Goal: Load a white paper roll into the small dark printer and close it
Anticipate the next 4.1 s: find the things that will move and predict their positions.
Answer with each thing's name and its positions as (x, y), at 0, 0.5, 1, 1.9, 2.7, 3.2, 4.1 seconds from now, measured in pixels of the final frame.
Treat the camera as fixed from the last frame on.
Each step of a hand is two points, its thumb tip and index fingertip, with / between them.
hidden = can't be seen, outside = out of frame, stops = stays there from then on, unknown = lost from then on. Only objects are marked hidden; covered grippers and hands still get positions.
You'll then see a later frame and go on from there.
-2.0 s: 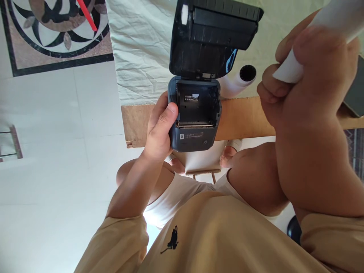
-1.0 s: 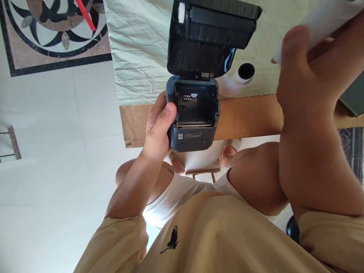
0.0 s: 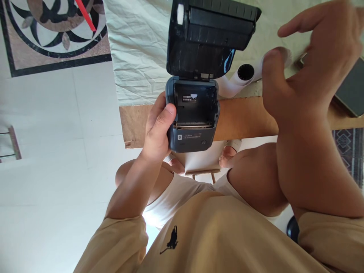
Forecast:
thin white paper roll with wide black core: (236, 80) (236, 80) (236, 80) (229, 86) (230, 86) (229, 90) (228, 90)
right hand: (270, 65)/(272, 42) (254, 79)/(252, 53) (242, 87)/(242, 66) (225, 93)/(221, 83) (223, 96)/(222, 82) (222, 93)/(215, 83) (224, 101)/(216, 88)

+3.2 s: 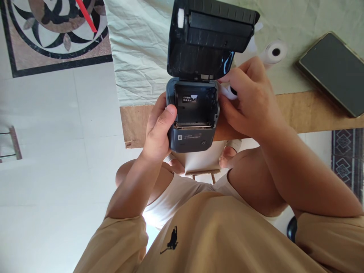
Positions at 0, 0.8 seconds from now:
right hand: (221, 94)/(215, 84) (224, 102)/(216, 89)

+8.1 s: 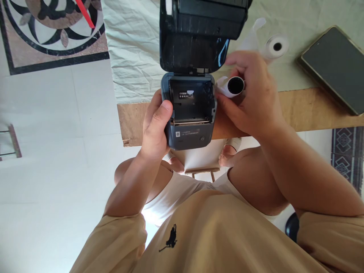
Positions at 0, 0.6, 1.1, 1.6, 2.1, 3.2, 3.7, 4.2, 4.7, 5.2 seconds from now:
thin white paper roll with wide black core: (230, 87) (227, 85) (226, 84) (214, 92) (200, 102) (193, 110) (192, 109) (194, 108) (195, 111) hidden
left hand: (157, 99)/(178, 95) (160, 98)/(178, 95) (158, 97)/(180, 96) (158, 98)/(180, 93) (160, 102)/(182, 93) (166, 95)/(178, 90) (167, 96)/(167, 77) (189, 124)/(169, 74) (195, 131)/(170, 75) (191, 120)/(172, 78)

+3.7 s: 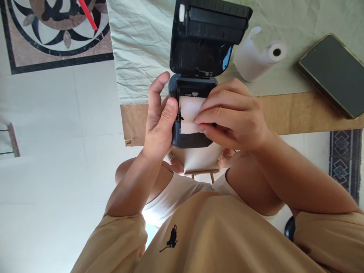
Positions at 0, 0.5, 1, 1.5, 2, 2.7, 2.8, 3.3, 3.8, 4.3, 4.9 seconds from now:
left hand: (172, 98)/(171, 79) (191, 125)/(173, 77) (198, 132)/(174, 78) (195, 121)/(176, 80) (184, 110)/(180, 79) (152, 88)/(188, 92) (153, 88)/(188, 93) (157, 88)/(186, 102) (154, 90)/(186, 97) (155, 89)/(187, 98) (164, 91)/(190, 93)
right hand: (199, 128)/(198, 124) (200, 124)/(196, 113) (218, 110)/(226, 74) (205, 116)/(206, 79) (207, 121)/(207, 73) (205, 117)/(205, 70) (204, 118)/(205, 71) (206, 119)/(207, 74) stops

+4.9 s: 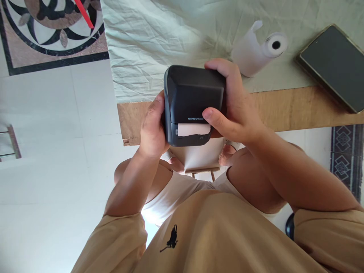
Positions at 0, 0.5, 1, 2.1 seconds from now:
left hand: (159, 88)/(186, 90) (143, 86)/(184, 92) (145, 89)/(182, 95) (174, 105)/(186, 96)
right hand: (203, 116)/(202, 72) (203, 117)/(202, 72) (198, 137)/(203, 71) (229, 94)/(243, 92)

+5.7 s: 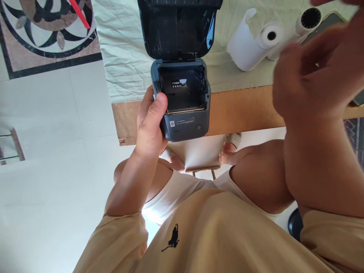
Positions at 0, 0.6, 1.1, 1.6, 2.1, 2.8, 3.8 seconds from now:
thick white paper roll with small core: (258, 46) (238, 75) (233, 75) (236, 72) (200, 84) (183, 101) hidden
left hand: (151, 92)/(172, 87) (151, 92)/(172, 88) (146, 96)/(171, 91) (153, 95)/(172, 89) (154, 94)/(173, 91) (168, 113)/(168, 82) (159, 109)/(167, 75)
right hand: (286, 60)/outside (237, 89)/(228, 68) (230, 93)/(224, 60) (229, 89)/(225, 53) (203, 98)/(189, 73) (192, 123)/(192, 121) (195, 100)/(195, 69)

